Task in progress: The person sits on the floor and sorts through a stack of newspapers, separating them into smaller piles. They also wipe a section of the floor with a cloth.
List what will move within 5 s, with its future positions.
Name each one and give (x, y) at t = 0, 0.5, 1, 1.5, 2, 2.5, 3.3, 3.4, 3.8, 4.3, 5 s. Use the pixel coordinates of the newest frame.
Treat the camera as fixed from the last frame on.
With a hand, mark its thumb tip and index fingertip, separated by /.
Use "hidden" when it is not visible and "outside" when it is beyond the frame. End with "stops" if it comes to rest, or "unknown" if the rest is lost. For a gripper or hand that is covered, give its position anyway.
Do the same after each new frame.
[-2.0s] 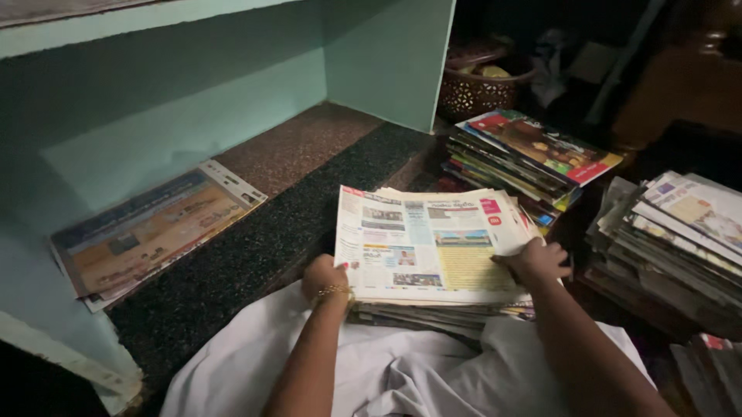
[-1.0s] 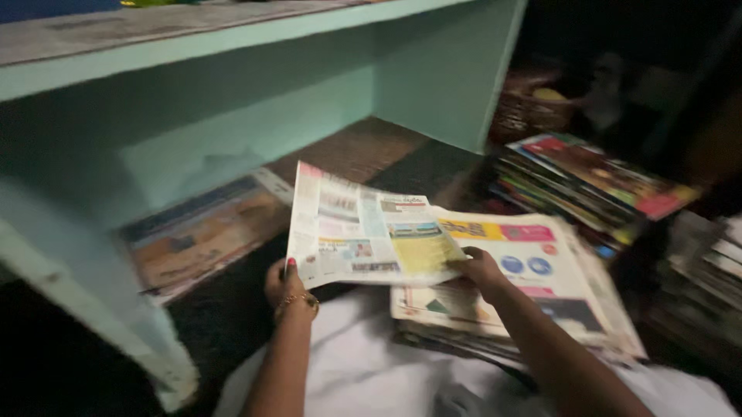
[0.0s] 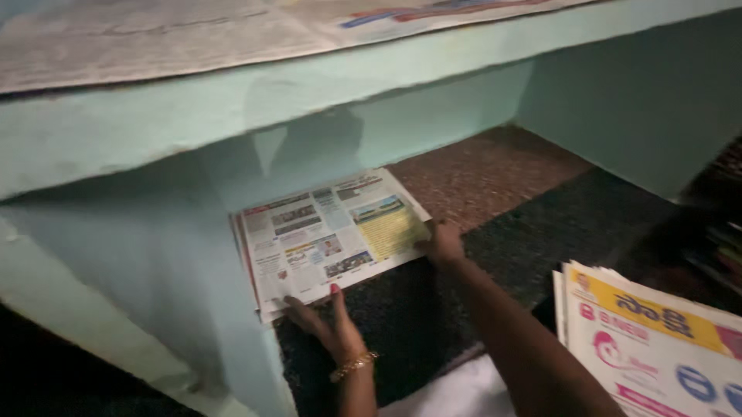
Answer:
newspaper with yellow text box: (334, 236) (320, 238) (310, 257) (310, 257) (310, 257) (310, 257) (310, 257) (310, 257) (310, 257) hidden hidden
newspaper with yellow masthead and pink advert: (667, 365) (667, 365) (667, 365) (659, 373) (670, 404) (671, 375) (453, 269) (430, 261) (364, 239) (334, 233) (322, 276)
left hand: (339, 287)/(285, 297) (334, 288)/(276, 303) (372, 305)/(314, 302) outside outside outside (366, 333)/(364, 315) (348, 321)/(343, 304) (324, 296)/(299, 289) (345, 289)/(298, 282) outside
right hand: (415, 247)/(426, 222) (396, 234)/(412, 213) (510, 258)/(531, 230) outside outside outside (590, 305)/(593, 297) (547, 285)/(552, 278) (450, 245)/(474, 240) (412, 249)/(438, 220) outside

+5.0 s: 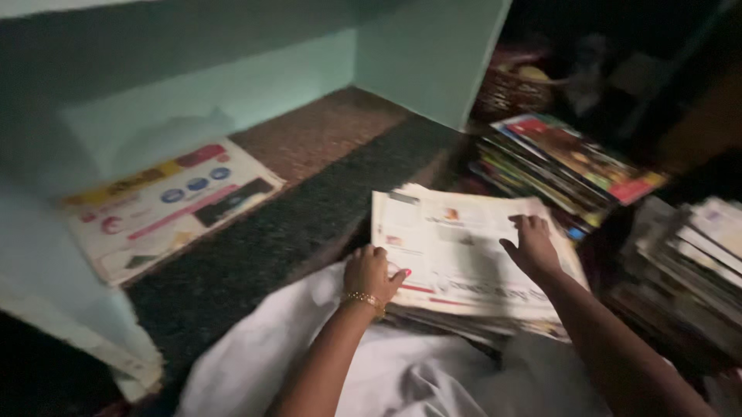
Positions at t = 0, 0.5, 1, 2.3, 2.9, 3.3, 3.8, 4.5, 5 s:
white newspaper with black headline and red stripe: (466, 255) (452, 252) (461, 249) (381, 260) (184, 174) (168, 178) (178, 200) stops
left hand: (404, 275)/(380, 255) (424, 290)/(379, 256) (421, 272)/(406, 256) (302, 271)/(297, 260) (139, 205)/(115, 199) (141, 209)/(108, 211) (214, 198)/(201, 207) (430, 279)/(385, 231) (426, 282)/(387, 250)
right hand: (500, 244)/(509, 219) (506, 270)/(522, 261) (517, 271)/(547, 258) (463, 265)/(448, 247) (282, 176)/(281, 170) (240, 206)/(241, 183) (379, 199)/(387, 175) (515, 265)/(552, 249) (535, 257)/(563, 247)

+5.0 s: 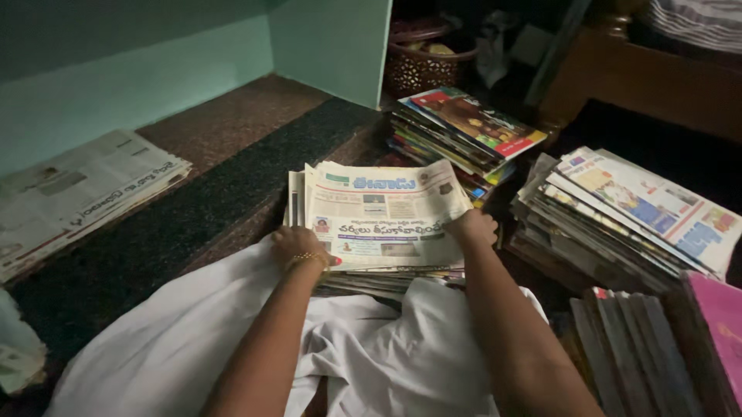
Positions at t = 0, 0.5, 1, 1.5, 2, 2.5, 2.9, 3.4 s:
newspaper with blue masthead: (385, 217) (378, 220) (374, 228) (367, 219) (273, 199) (142, 191) (71, 200) (61, 197)
left hand: (338, 261)/(299, 234) (328, 269)/(303, 238) (326, 272)/(297, 250) (309, 252)/(290, 246) (181, 227)/(173, 220) (54, 248)/(49, 251) (24, 258)/(20, 263) (54, 244)/(7, 255)
right hand: (445, 229)/(471, 217) (459, 216)/(471, 211) (448, 218)/(461, 210) (425, 221)/(433, 211) (329, 200)/(338, 193) (187, 182)/(218, 178) (147, 174)/(176, 168) (155, 185)/(167, 173)

